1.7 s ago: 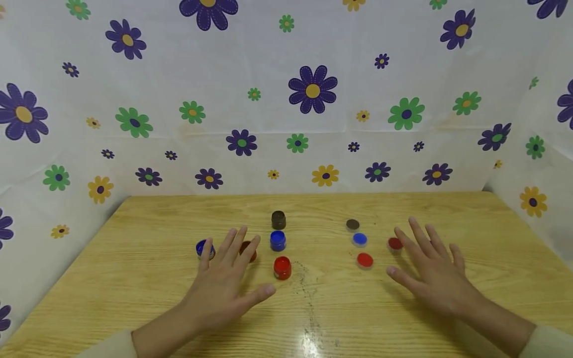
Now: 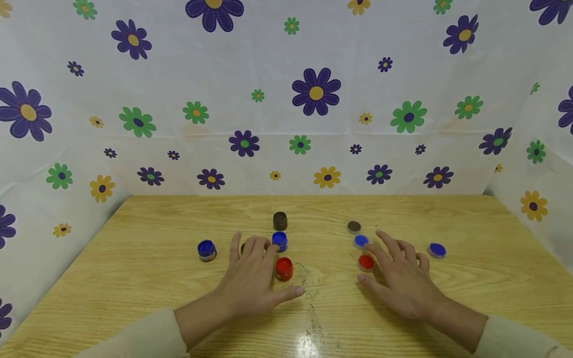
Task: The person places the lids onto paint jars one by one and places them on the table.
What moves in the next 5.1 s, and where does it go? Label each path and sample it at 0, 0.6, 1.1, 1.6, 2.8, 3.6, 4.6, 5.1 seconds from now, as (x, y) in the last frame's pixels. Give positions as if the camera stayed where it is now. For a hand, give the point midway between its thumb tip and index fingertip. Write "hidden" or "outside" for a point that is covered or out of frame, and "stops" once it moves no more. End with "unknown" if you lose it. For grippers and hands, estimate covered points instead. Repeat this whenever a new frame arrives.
bright red paint jar: (284, 270) (285, 269) (286, 269) (288, 274) (304, 314) (309, 306) stops
bright red jar lid: (366, 263) (365, 267) (365, 268) (363, 267) (333, 315) (328, 295) (317, 301) (315, 305)
left hand: (282, 262) (279, 264) (279, 264) (281, 268) (295, 310) (300, 301) stops
right hand: (347, 255) (348, 262) (348, 264) (346, 263) (318, 309) (312, 288) (303, 295) (301, 298)

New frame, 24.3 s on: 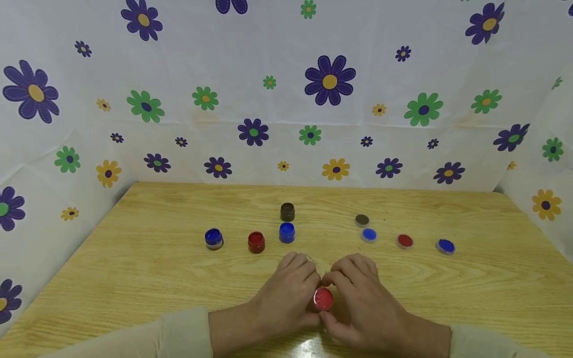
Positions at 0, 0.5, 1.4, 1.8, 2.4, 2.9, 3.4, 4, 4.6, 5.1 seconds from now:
bright red paint jar: (322, 300) (322, 301) (322, 299) (321, 299) (321, 301) (328, 296) (357, 289) (410, 281) (450, 271) (474, 262)
bright red jar lid: (323, 298) (323, 299) (323, 297) (323, 297) (322, 299) (329, 293) (358, 285) (413, 277) (453, 267) (477, 258)
left hand: (311, 296) (309, 296) (308, 294) (308, 295) (308, 299) (293, 292) (257, 279) (223, 265) (204, 253) (202, 243)
right hand: (311, 292) (312, 291) (312, 291) (312, 292) (311, 294) (318, 290) (345, 284) (394, 278) (432, 270) (453, 258)

